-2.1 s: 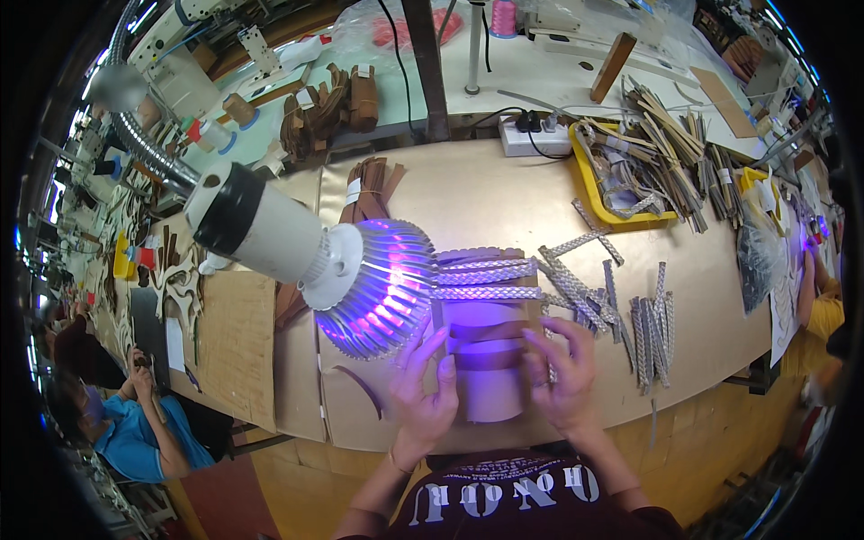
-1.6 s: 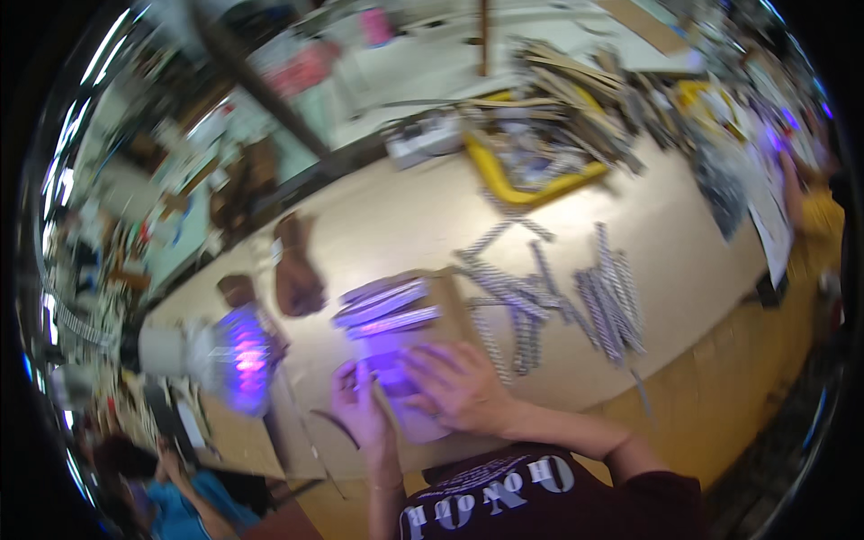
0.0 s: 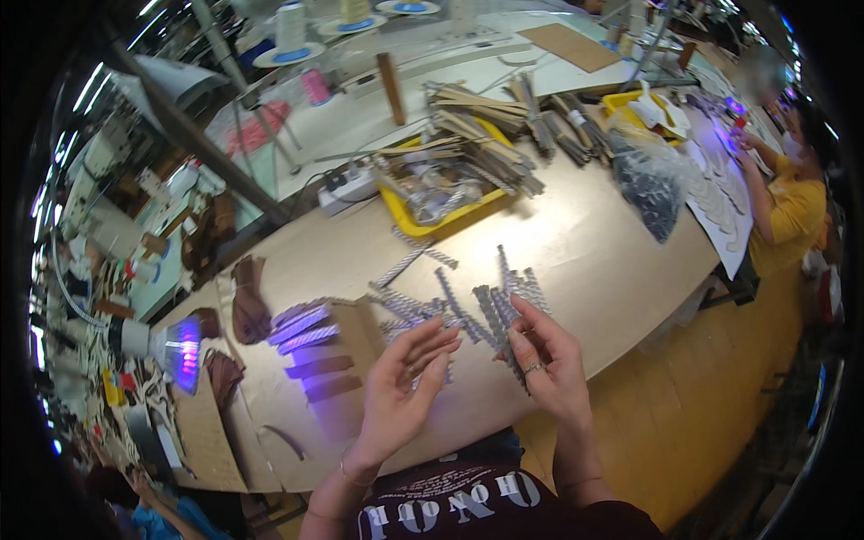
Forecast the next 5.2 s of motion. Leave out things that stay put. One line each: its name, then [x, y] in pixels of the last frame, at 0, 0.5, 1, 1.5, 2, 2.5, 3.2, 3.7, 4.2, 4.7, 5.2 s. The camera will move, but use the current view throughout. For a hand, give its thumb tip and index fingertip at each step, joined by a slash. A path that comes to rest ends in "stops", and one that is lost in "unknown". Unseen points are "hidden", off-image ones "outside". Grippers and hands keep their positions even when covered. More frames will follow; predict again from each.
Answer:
silver braided strip: [514, 356] [378, 398] [363, 431] [353, 419] [358, 419] [351, 421] [322, 373] [330, 348] [343, 372] [330, 368] [326, 370]
left hand: [442, 363]/[436, 322] [356, 377]/[345, 338] [356, 397]/[358, 368] [390, 443]/[366, 413] [407, 441]/[380, 417] [396, 439]/[366, 417] [294, 380]/[285, 367] [305, 380]/[309, 363] [322, 393]/[330, 380] [327, 371]/[326, 359] [315, 375]/[311, 363]
right hand: [514, 338]/[512, 300] [389, 395]/[379, 348] [373, 385]/[369, 358] [387, 398]/[395, 384] [393, 414]/[396, 395] [382, 412]/[383, 394] [333, 381]/[328, 364] [326, 355]/[329, 345] [346, 359]/[338, 321] [324, 370]/[332, 363] [323, 371]/[323, 346]

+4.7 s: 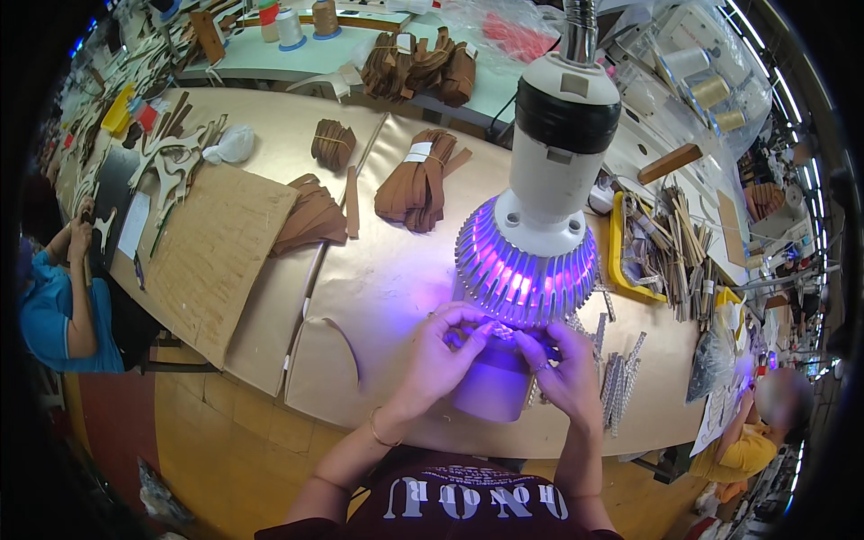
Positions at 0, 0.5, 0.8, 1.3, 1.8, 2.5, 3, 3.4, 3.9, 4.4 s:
silver braided strip: [505, 332] [504, 331] [503, 330] [503, 331] [505, 330] [511, 334] [523, 331] [532, 333] [529, 333] [520, 334]
left hand: [489, 329]/[487, 314] [475, 325]/[473, 306] [473, 328]/[471, 305] [471, 327]/[468, 301] [460, 323]/[459, 296] [470, 332]/[466, 315] [476, 354]/[490, 330] [474, 361]/[495, 334] [465, 359]/[488, 332] [463, 355]/[486, 332]
right hand: [519, 338]/[522, 334] [506, 334]/[528, 313] [506, 334]/[530, 312] [506, 332]/[531, 316] [501, 330]/[532, 313] [497, 328]/[526, 293] [520, 337]/[540, 317] [538, 331]/[553, 335] [539, 332]/[553, 342] [526, 332]/[536, 345]

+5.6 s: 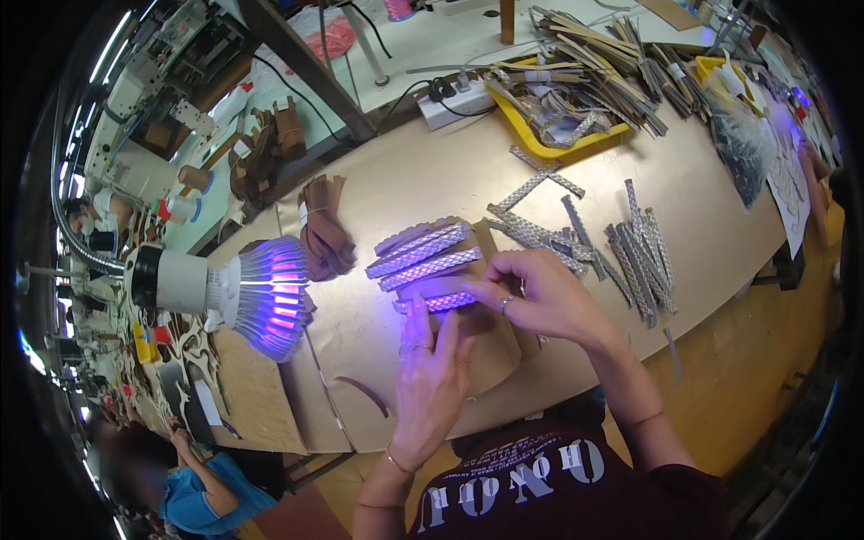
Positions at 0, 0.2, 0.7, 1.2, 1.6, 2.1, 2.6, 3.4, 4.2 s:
silver braided strip: [440, 302] [442, 303] [441, 304] [426, 304] [418, 249] stops
left hand: [470, 341]/[450, 310] [468, 340]/[448, 311] [469, 342]/[447, 313] [468, 374]/[454, 340] outside outside outside outside outside
right hand: [474, 292]/[496, 297] [476, 292]/[499, 297] [475, 298]/[496, 302] [478, 298]/[497, 299] [471, 232]/[494, 243] [474, 315]/[490, 290] [462, 324]/[479, 306] [621, 265]/[629, 262] [622, 277]/[627, 279]

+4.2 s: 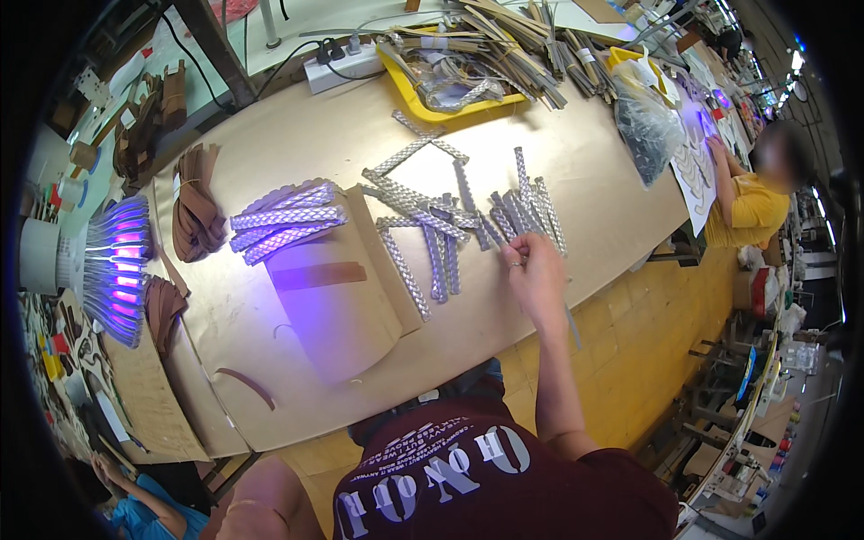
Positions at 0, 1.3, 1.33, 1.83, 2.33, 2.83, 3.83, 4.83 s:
silver braided strip: [502, 243] [312, 226] [307, 227] [314, 242] [407, 377] [456, 330] [435, 341] [438, 342]
right hand: [510, 247]/[516, 249] [310, 263]/[321, 208] [305, 260]/[314, 203] [319, 277]/[314, 207] [424, 387]/[411, 353] [470, 335]/[470, 340] [483, 339]/[488, 330] [467, 351]/[470, 343]

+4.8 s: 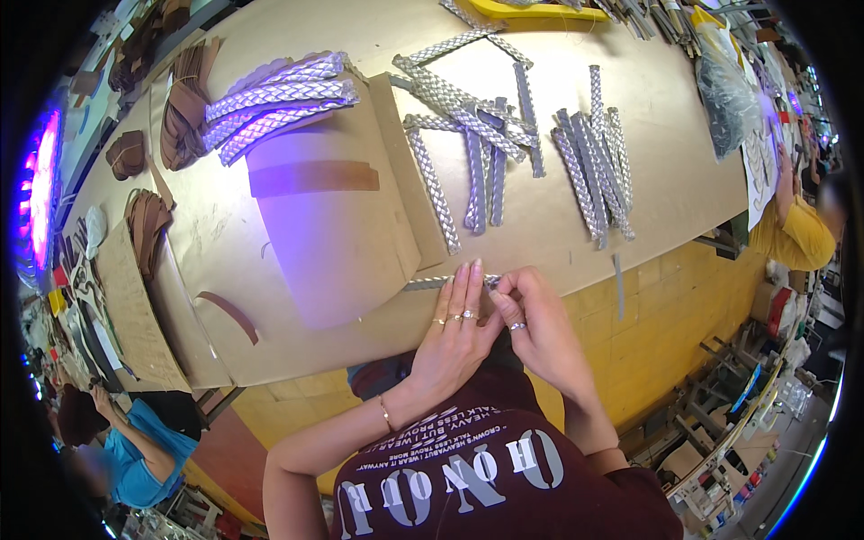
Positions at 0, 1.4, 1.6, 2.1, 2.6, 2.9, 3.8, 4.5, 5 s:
silver braided strip: [462, 281] [469, 277] [463, 280] [485, 290] [461, 285] [458, 286] [464, 287] [478, 283] [475, 284]
left hand: [477, 324]/[498, 290] [461, 333]/[454, 295] [465, 330]/[455, 291] [452, 343]/[448, 306] [459, 336]/[446, 306] [459, 336]/[445, 302] [470, 332]/[443, 288] [479, 332]/[458, 286] [480, 331]/[470, 284]
right hand: [496, 300]/[501, 289] [498, 293]/[498, 274] [481, 288]/[487, 278] [436, 318]/[433, 302] [478, 296]/[485, 279] [468, 296]/[479, 287] [478, 286]/[488, 287] [508, 286]/[515, 286] [501, 283]/[510, 285]

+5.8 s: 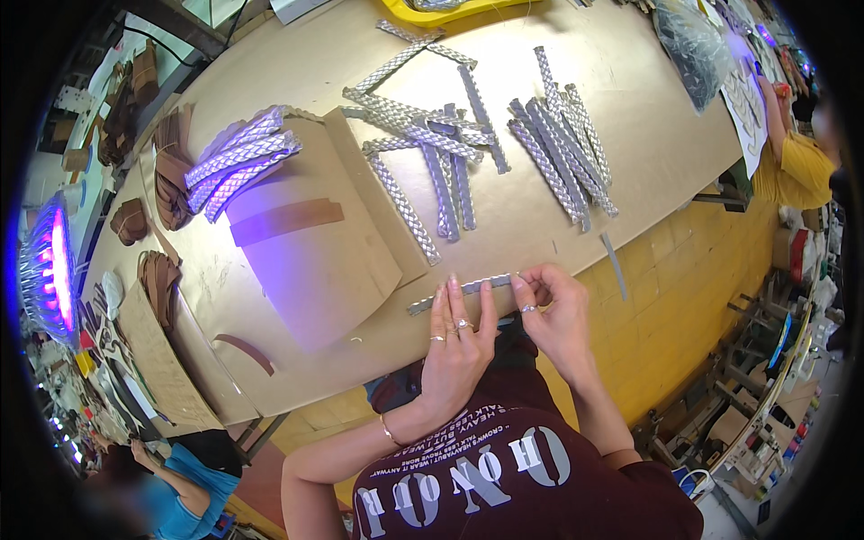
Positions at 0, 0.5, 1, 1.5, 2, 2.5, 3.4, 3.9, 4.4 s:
silver braided strip: [467, 289] [468, 288] [467, 288] [468, 287] [458, 291] [466, 291] [270, 234] [311, 222] hidden
left hand: [491, 328]/[479, 284] [477, 319]/[493, 279] [476, 319]/[494, 280] [477, 318]/[492, 280] [443, 354]/[422, 309] [423, 355]/[417, 343] [241, 252]/[251, 223] [292, 238]/[277, 225] [280, 247]/[257, 226]
right hand: [517, 279]/[523, 282] [521, 280]/[526, 279] [520, 281]/[527, 281] [511, 302]/[510, 273] [514, 299]/[514, 271] [473, 298]/[477, 280] [319, 268]/[309, 170] [318, 207]/[325, 189] [320, 225]/[319, 195]

